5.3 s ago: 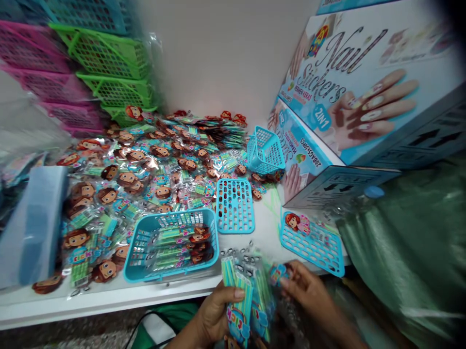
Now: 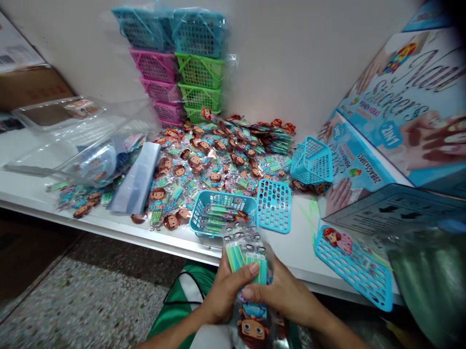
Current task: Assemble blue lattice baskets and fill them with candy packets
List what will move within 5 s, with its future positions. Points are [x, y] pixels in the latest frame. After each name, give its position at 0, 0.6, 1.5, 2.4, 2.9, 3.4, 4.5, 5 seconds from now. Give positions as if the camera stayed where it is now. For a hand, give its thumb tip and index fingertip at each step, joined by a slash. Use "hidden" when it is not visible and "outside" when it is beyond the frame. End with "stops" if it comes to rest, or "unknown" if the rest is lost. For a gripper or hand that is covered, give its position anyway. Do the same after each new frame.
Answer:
bunch of green candy packets: [250, 286] [252, 263] [220, 214] [217, 212] [217, 214] [223, 213] [219, 214] [219, 216]
left hand: [255, 262]/[245, 236] [246, 249]/[228, 217] [198, 221]/[194, 209] [209, 225]/[195, 210] [206, 227]/[195, 210] [206, 228]/[195, 209] [208, 227]/[197, 207] [208, 222]/[199, 202]
right hand: [249, 289]/[246, 238] [243, 264]/[239, 234] [230, 210]/[216, 196] [216, 228]/[212, 203] [215, 209]/[215, 197] [229, 227]/[222, 202] [219, 214]/[214, 199] [216, 215]/[214, 200]

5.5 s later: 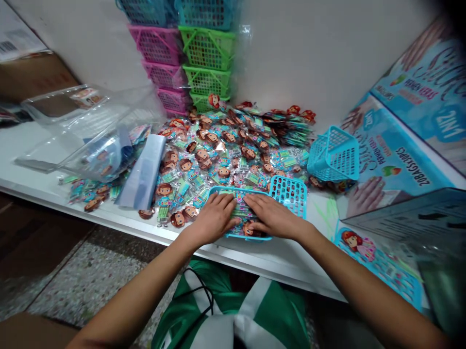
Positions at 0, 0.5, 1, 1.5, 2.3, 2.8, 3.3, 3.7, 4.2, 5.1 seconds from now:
bunch of green candy packets: [240, 213] [241, 212] [239, 212] [224, 212] [222, 210] [227, 212] [228, 201] stops
bunch of green candy packets: hidden hidden hidden hidden hidden hidden hidden [222, 156] [220, 169] [221, 202]
left hand: [239, 221]/[240, 203] [240, 228]/[240, 202] [235, 216]/[240, 199] [217, 215]/[208, 189] [218, 213]/[213, 194] [221, 219]/[222, 201] [202, 196]/[204, 186] [213, 151]/[219, 162] [221, 161]/[218, 159] [216, 179]/[222, 178]
right hand: [248, 228]/[243, 200] [250, 231]/[244, 198] [249, 219]/[242, 203] [231, 213]/[230, 195] [226, 217]/[226, 202] [229, 189]/[224, 184] [217, 150]/[212, 145] [235, 162]/[231, 163] [228, 162]/[225, 147] [216, 164]/[209, 157]

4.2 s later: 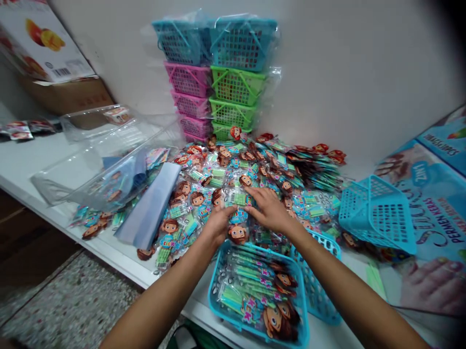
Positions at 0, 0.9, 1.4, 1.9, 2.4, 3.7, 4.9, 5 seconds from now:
bunch of green candy packets: [238, 215] [241, 284] [205, 292] [201, 228] [194, 243] [200, 232] [204, 223] [192, 224]
left hand: [241, 207]/[237, 202] [237, 245]/[244, 243] [209, 266]/[211, 246] [204, 219]/[207, 207] [196, 226]/[198, 211] [200, 218]/[202, 208] [201, 208]/[205, 194] [193, 210]/[197, 197]
right hand: [248, 207]/[247, 188] [240, 226]/[230, 210] [235, 217]/[229, 206] [219, 205]/[207, 208] [228, 211]/[227, 202] [247, 215]/[257, 220] [222, 197]/[226, 200] [230, 202]/[240, 208]

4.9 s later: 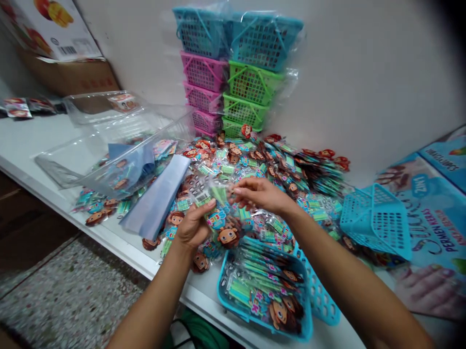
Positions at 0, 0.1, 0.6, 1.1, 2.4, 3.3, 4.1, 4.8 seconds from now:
bunch of green candy packets: [218, 217] [204, 217] [218, 219] [191, 235] [205, 224] outside [344, 331] [267, 285]
left hand: [216, 202]/[218, 189] [206, 203]/[210, 191] [217, 206]/[220, 196] [191, 220]/[194, 208] [209, 211]/[214, 195] outside/[287, 340] [266, 337]/[268, 310] [252, 320]/[241, 300]
right hand: [237, 192]/[239, 196] [241, 198]/[249, 205] [236, 198]/[241, 202] [236, 214]/[241, 211] [247, 215]/[240, 212] outside/[268, 288] [347, 327]/[331, 281] [263, 306]/[252, 270]

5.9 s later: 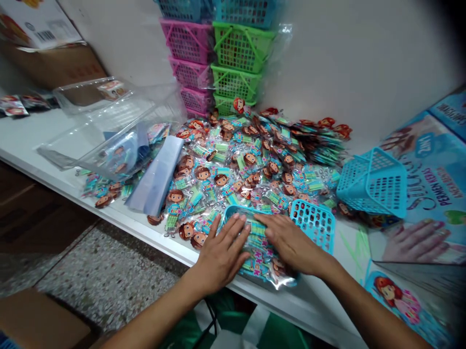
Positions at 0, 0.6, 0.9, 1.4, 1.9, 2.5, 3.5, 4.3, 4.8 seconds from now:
left hand: [245, 254]/[252, 230] [261, 258]/[262, 232] [261, 257]/[261, 231] [261, 257]/[258, 230] [258, 258]/[257, 231] [262, 257]/[259, 222] [258, 255]/[258, 222] stops
right hand: [262, 233]/[253, 217] [256, 216]/[254, 219] [258, 208]/[259, 217] [268, 206]/[267, 208] [259, 227]/[254, 224] [255, 270]/[256, 221] [260, 263]/[257, 225] [259, 257]/[258, 224] [255, 259]/[263, 221]

